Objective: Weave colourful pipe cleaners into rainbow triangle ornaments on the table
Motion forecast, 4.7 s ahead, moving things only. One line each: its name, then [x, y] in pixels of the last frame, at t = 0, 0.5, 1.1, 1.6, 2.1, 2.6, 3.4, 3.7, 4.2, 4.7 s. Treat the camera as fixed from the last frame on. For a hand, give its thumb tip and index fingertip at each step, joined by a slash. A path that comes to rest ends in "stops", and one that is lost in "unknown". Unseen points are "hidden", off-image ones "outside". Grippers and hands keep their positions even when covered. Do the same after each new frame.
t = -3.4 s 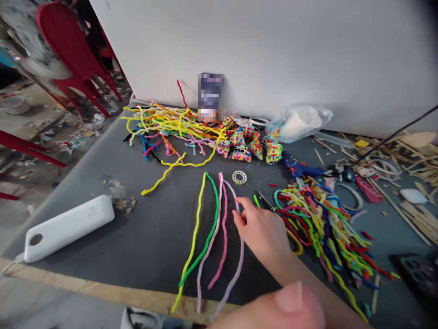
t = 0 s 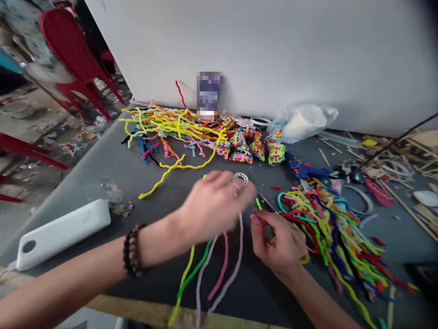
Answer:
bright yellow pipe cleaner: [194, 167] [207, 162] [176, 87] [167, 176] [195, 216] [196, 231] [193, 204] [170, 213] [176, 226] [177, 228]
left hand: [245, 196]/[249, 193] [197, 170]/[202, 169] [172, 118]/[169, 118] [164, 176]/[160, 185] [170, 210]/[189, 217] [171, 212]/[182, 221] [177, 207]/[189, 199] [222, 245]/[230, 230] [218, 243]/[225, 235] [221, 241]/[222, 239]
right hand: [256, 218]/[252, 213] [249, 215]/[244, 211] [246, 215]/[243, 212] [247, 216]/[242, 213] [244, 218]/[243, 201] [252, 221]/[237, 218] [245, 226]/[240, 229] [244, 241]/[231, 240] [235, 234]/[233, 235] [236, 237]/[234, 246]

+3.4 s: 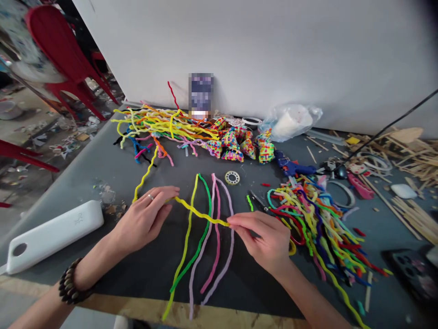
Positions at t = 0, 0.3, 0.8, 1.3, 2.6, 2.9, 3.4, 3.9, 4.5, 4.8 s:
bright yellow pipe cleaner: [182, 202] [159, 211] [165, 223] [167, 225] [168, 228] [207, 229] [209, 222] [173, 218] [211, 235] [174, 215]
left hand: [168, 206]/[180, 197] [211, 239]/[218, 225] [207, 238]/[214, 230] [211, 236]/[211, 235] [208, 253]/[214, 245] [193, 220]/[205, 228] [198, 220]/[206, 219] [204, 240]/[212, 235] [201, 235]/[207, 230] [207, 241]/[221, 229]
right hand: [233, 221]/[228, 224] [232, 235]/[219, 234] [224, 229]/[222, 230] [225, 232]/[223, 240] [238, 228]/[228, 235] [238, 233]/[227, 245] [238, 223]/[231, 220] [227, 240]/[216, 239] [225, 242]/[213, 246] [226, 234]/[216, 239]

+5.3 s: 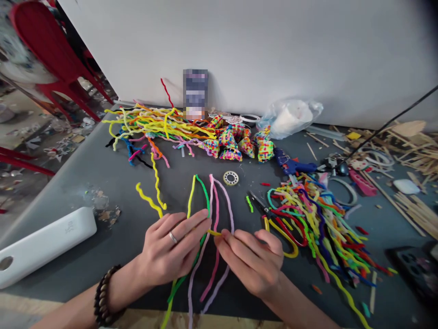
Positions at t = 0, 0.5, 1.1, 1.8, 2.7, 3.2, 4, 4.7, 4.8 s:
bright yellow pipe cleaner: [211, 232] [169, 221] [215, 243] [207, 231] [215, 228] [208, 235] [211, 238] [248, 255] [254, 259]
left hand: [195, 233]/[210, 224] [201, 248]/[211, 240] [205, 247]/[212, 246] [194, 229]/[203, 229] [198, 231]/[208, 227] [199, 237]/[209, 241] [196, 233]/[204, 243] [196, 241]/[204, 254] [196, 241]/[205, 251]
right hand: [225, 237]/[219, 238] [227, 241]/[215, 235] [236, 226]/[226, 238] [221, 231]/[212, 223] [236, 219]/[223, 219] [218, 241]/[212, 235] [220, 235]/[213, 223] [222, 249]/[215, 244] [220, 250]/[215, 244]

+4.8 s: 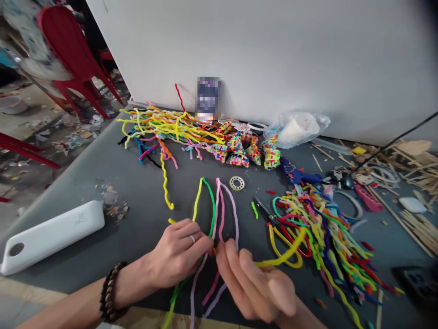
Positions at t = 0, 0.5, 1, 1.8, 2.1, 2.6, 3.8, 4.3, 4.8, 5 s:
bright yellow pipe cleaner: [260, 264] [273, 253] [283, 260] [290, 261] [286, 253] [266, 275] [204, 217] [253, 268] [238, 250] [239, 251]
left hand: [203, 242]/[211, 253] [200, 233]/[211, 240] [209, 239]/[213, 241] [202, 232]/[211, 247] [203, 221]/[206, 231] [196, 213]/[194, 230] [148, 178]/[142, 178] outside outside outside
right hand: [226, 253]/[220, 247] [229, 245]/[223, 233] [238, 243]/[232, 239] [239, 244]/[234, 238] [234, 242]/[234, 236] unknown

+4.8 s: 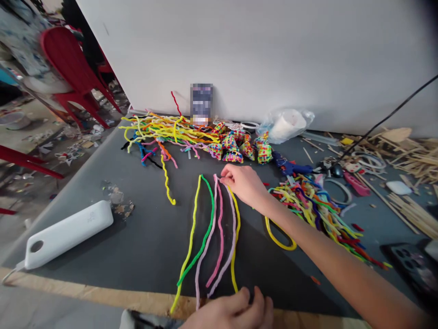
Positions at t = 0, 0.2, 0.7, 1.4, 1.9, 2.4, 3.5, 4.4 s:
bright yellow pipe cleaner: [237, 236] [236, 234] [237, 243] [233, 236] [227, 241] [219, 241] [218, 225] [218, 225]
lemon yellow pipe cleaner: [192, 239] [192, 239] [192, 239] [186, 267] [187, 274] [185, 272] [191, 231] [191, 231]
green pipe cleaner: [207, 236] [207, 236] [207, 236] [208, 239] [211, 189] [210, 185] [207, 226] [207, 226]
light pink pipe cleaner: [208, 245] [208, 245] [208, 245] [208, 248] [202, 268] [200, 265] [207, 236] [207, 236]
dark pink pipe cleaner: [222, 235] [222, 235] [222, 235] [222, 235] [220, 245] [210, 257] [214, 228] [214, 228]
lavender pipe cleaner: [234, 239] [234, 239] [234, 239] [234, 239] [225, 245] [215, 248] [214, 224] [214, 224]
left hand: [259, 321]/[266, 314] [252, 318]/[270, 313] [202, 236]/[214, 211] [208, 226]/[211, 199] [222, 230]/[223, 201] [230, 231]/[221, 197] [219, 211]/[206, 218] [223, 210]/[208, 213]
right hand: [222, 179]/[222, 178] [230, 176]/[231, 167] [240, 215]/[236, 206] [240, 208]/[234, 199] [232, 210]/[226, 203] [227, 199]/[220, 203] [180, 139]/[173, 139] unknown

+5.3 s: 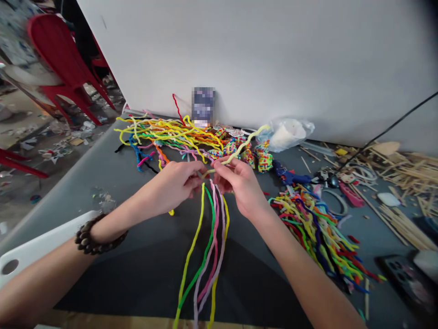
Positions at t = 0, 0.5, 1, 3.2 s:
pale yellow pipe cleaner: [222, 164] [190, 176] [211, 178] [147, 199]
left hand: [198, 179]/[205, 181] [177, 181]/[180, 171] [208, 186]/[214, 187] [213, 209]/[199, 218]
right hand: [213, 162]/[217, 167] [223, 170]/[223, 172] [221, 180]/[218, 177] unknown

